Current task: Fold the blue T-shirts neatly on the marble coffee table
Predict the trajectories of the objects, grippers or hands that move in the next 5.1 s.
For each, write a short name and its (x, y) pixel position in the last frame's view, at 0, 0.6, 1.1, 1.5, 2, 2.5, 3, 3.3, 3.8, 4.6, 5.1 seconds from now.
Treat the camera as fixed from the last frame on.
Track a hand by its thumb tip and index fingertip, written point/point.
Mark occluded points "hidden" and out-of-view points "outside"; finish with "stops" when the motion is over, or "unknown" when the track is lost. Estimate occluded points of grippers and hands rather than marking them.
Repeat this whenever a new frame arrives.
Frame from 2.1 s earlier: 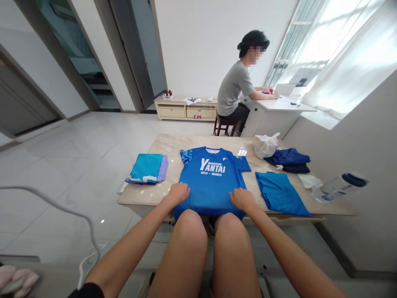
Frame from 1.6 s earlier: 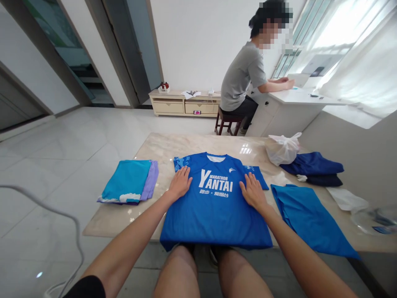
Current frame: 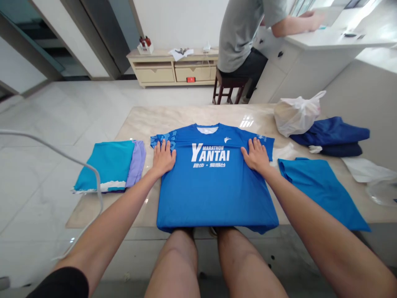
blue Yantai Marathon T-shirt: (212, 175) (211, 181) (211, 181) (207, 178) (206, 179) (199, 180) (205, 178) stops
left hand: (174, 149)/(168, 140) (184, 192)/(181, 177) (162, 188)/(165, 173) (162, 189)/(166, 175) (162, 188)/(165, 174) (162, 189)/(167, 175) (163, 189)/(166, 175) (163, 190)/(166, 175) (160, 190)/(165, 175) stops
right hand: (243, 147)/(250, 140) (233, 195)/(240, 179) (269, 166)/(269, 157) (263, 151)/(266, 148) (278, 148)/(282, 143) (234, 143)/(232, 130) (232, 166)/(228, 166) (258, 168)/(259, 162) (263, 177)/(260, 167) (257, 177)/(261, 167) (257, 177)/(260, 168)

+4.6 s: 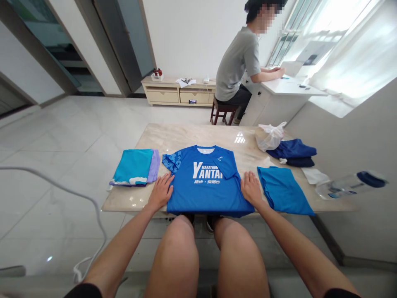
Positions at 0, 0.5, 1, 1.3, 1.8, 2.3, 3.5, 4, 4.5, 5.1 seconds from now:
blue Yantai Marathon T-shirt: (207, 180) (207, 180) (207, 180) (206, 181) (207, 182) (207, 180) (209, 180) (211, 180) (209, 179) (203, 188)
left hand: (172, 185)/(175, 176) (170, 185)/(174, 176) (169, 185)/(174, 177) (172, 169)/(170, 162) (168, 166)/(166, 161) (172, 157)/(171, 157) (192, 163)/(195, 162) (198, 169)/(199, 162) (198, 170)/(198, 161) (193, 187)/(194, 176)
right hand: (242, 180)/(246, 172) (243, 180)/(245, 174) (242, 178)/(245, 173) (242, 179)/(245, 173) (243, 180)/(245, 171) (243, 180)/(245, 173) (243, 180)/(245, 173) (243, 180)/(246, 173) (243, 179)/(246, 173) (237, 198)/(243, 188)

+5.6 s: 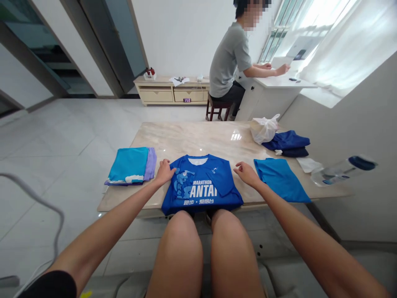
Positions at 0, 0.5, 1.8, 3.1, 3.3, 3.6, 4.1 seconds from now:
blue Yantai Marathon T-shirt: (200, 184) (201, 185) (203, 157) stops
left hand: (174, 169)/(171, 163) (174, 168)/(170, 168) (170, 166)/(174, 164) outside/(177, 292) outside/(175, 289) outside/(174, 290) outside/(173, 282)
right hand: (235, 169)/(235, 166) (226, 167)/(227, 164) (236, 169)/(234, 166) outside/(261, 268) outside/(260, 267) outside/(258, 269) outside/(269, 263)

